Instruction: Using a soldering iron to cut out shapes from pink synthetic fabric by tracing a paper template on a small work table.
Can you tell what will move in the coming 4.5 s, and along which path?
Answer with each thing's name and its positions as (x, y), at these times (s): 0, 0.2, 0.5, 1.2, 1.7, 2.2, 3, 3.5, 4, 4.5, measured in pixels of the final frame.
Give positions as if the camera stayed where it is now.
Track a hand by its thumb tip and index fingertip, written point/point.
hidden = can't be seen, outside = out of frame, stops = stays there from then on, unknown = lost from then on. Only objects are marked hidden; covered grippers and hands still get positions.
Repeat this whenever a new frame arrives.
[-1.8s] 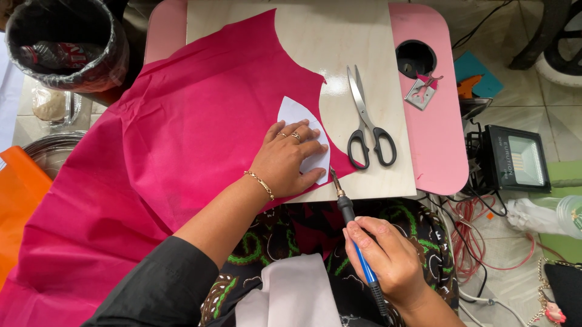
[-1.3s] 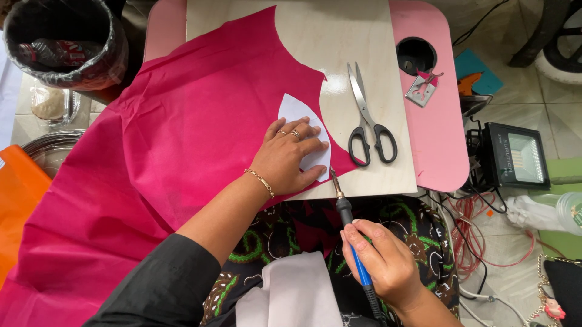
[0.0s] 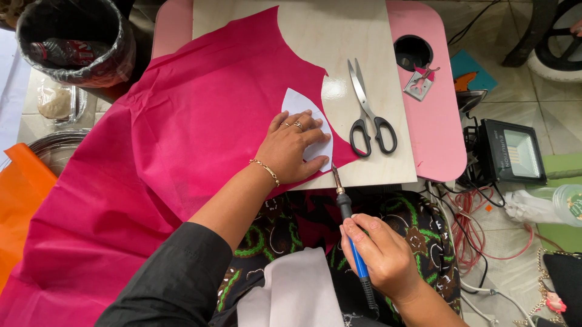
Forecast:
blue and black soldering iron: (349, 224) (349, 225) (349, 227) (351, 232) (350, 235) (355, 239) (438, 100) (430, 95) (428, 88) (428, 88)
small pink fabric scrap: hidden hidden hidden hidden hidden hidden (344, 152) (344, 152) (342, 151) (344, 138)
right hand: (342, 226)/(348, 224) (343, 227)/(348, 225) (344, 230)/(349, 227) (344, 234)/(349, 232) (345, 237)/(349, 234) (349, 243)/(355, 238) (438, 104)/(435, 104) (440, 105)/(424, 102) (341, 155)/(347, 142) (350, 132)/(353, 134)

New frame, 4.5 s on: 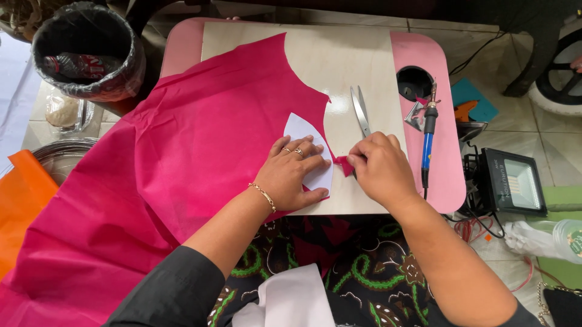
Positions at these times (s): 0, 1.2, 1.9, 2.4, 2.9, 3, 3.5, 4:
blue and black soldering iron: (429, 133) (429, 133) (428, 132) (437, 132) (469, 170) (475, 187) (522, 216) (470, 199)
white paper template: (313, 152) (313, 157) (317, 164) (318, 164) (316, 162) (316, 163) (317, 162) (312, 156)
small pink fabric scrap: (345, 164) (305, 128) hidden hidden hidden hidden hidden hidden
left hand: (325, 193)/(323, 170) (308, 165)/(322, 163) (311, 177)/(319, 149) (312, 179)/(314, 152) (308, 172)/(315, 147) (311, 174)/(314, 147) (309, 177)/(319, 140) (311, 179)/(311, 109)
right hand: (352, 159)/(355, 161) (331, 75)/(316, 45) (452, 139)/(423, 134) (444, 141)/(434, 131) (470, 171)/(472, 170) (470, 188)/(479, 186) (521, 229)/(534, 219) (467, 205)/(486, 205)

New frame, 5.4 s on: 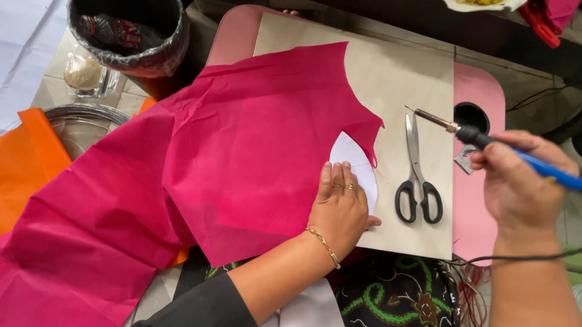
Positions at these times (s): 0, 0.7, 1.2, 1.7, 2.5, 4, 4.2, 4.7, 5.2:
blue and black soldering iron: (491, 145) (415, 102) (447, 111) (394, 291) (349, 255) (374, 276) (383, 278) (378, 257) (374, 253)
large pink fabric sheet: (212, 163) (209, 160) (220, 159) (219, 154) (220, 145) (250, 121) (250, 120) (248, 123) (246, 124)
white paper template: (354, 170) (350, 171) (351, 171) (357, 190) (357, 188) (362, 186) stops
left hand: (377, 222)/(352, 177) (385, 240)/(353, 180) (380, 222)/(360, 188) (333, 172)/(341, 179) (337, 172)/(336, 176) (339, 172)/(340, 172) (343, 171)/(333, 165) (337, 166)/(341, 162) (338, 167)/(343, 163)
right hand: (490, 146)/(493, 138) (413, 94)/(421, 98) (446, 105)/(448, 110) (387, 292)/(399, 290) (341, 247)/(348, 251) (365, 270)/(377, 277) (373, 276)/(386, 281) (367, 256)/(379, 259) (364, 251)/(375, 254)

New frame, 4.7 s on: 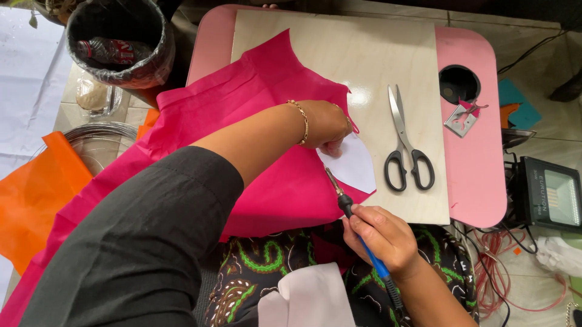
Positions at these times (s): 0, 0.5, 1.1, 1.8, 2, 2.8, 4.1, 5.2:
blue and black soldering iron: (354, 220) (351, 217) (354, 215) (358, 216) (359, 216) (366, 220) (376, 227) (385, 227)
left hand: (321, 144)/(323, 140) (323, 145)/(326, 141) (321, 146)/(326, 142) (314, 175)/(326, 156) (312, 175)/(323, 156) (311, 174)/(316, 156) (319, 175)/(312, 157) (314, 181)/(313, 158)
right hand: (344, 220)/(354, 222) (342, 217)/(351, 218) (345, 215)/(356, 216) (348, 215)/(359, 216) (350, 215)/(361, 217) (356, 219)/(368, 222) (366, 226)/(378, 226) (374, 229)/(386, 227)

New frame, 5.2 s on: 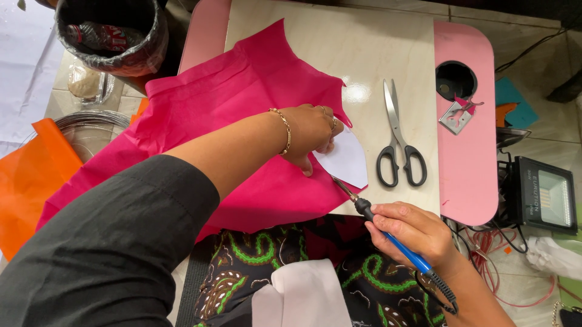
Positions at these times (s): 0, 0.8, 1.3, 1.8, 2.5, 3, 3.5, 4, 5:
blue and black soldering iron: (376, 223) (381, 224) (382, 226) (380, 223) (384, 224) (388, 226) (391, 227) (396, 229) (398, 229)
left hand: (308, 175)/(308, 152) (307, 174)/(332, 159) (308, 174)/(331, 166) (307, 174)/(331, 168) (307, 174)/(331, 169) (308, 174)/(331, 168) (308, 173)/(334, 172) (307, 173)/(334, 173) (307, 173)/(339, 175)
right hand: (366, 224)/(377, 222) (371, 226)/(382, 224) (372, 226)/(385, 225) (370, 224)/(380, 222) (373, 225)/(384, 222) (377, 228)/(388, 225) (381, 228)/(391, 225) (385, 231)/(396, 228) (387, 230)/(397, 227)

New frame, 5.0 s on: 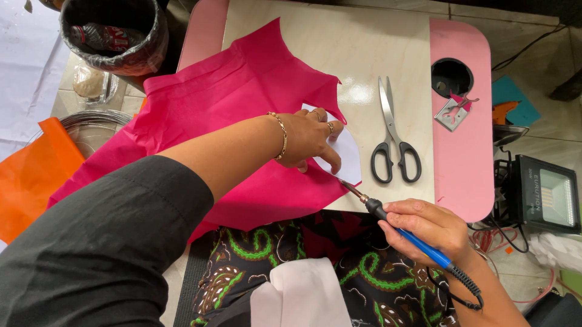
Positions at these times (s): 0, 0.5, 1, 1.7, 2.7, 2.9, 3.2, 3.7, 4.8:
blue and black soldering iron: (390, 223) (394, 224) (398, 226) (402, 227) (406, 230) (407, 230) (408, 231) (415, 238) (411, 235)
left hand: (303, 169)/(334, 170) (303, 168)/(334, 170) (304, 168)/(335, 170) (304, 166)/(339, 170) (304, 164)/(346, 174) (303, 162)/(346, 175) (303, 162)/(346, 175) (302, 158)/(349, 179) (303, 148)/(351, 179)
right hand: (379, 223)/(390, 220) (383, 225)/(393, 222) (388, 227)/(397, 224) (390, 228)/(401, 226) (395, 231)/(405, 229) (396, 233)/(407, 230) (398, 233)/(408, 230) (404, 237)/(416, 235) (399, 230)/(410, 231)

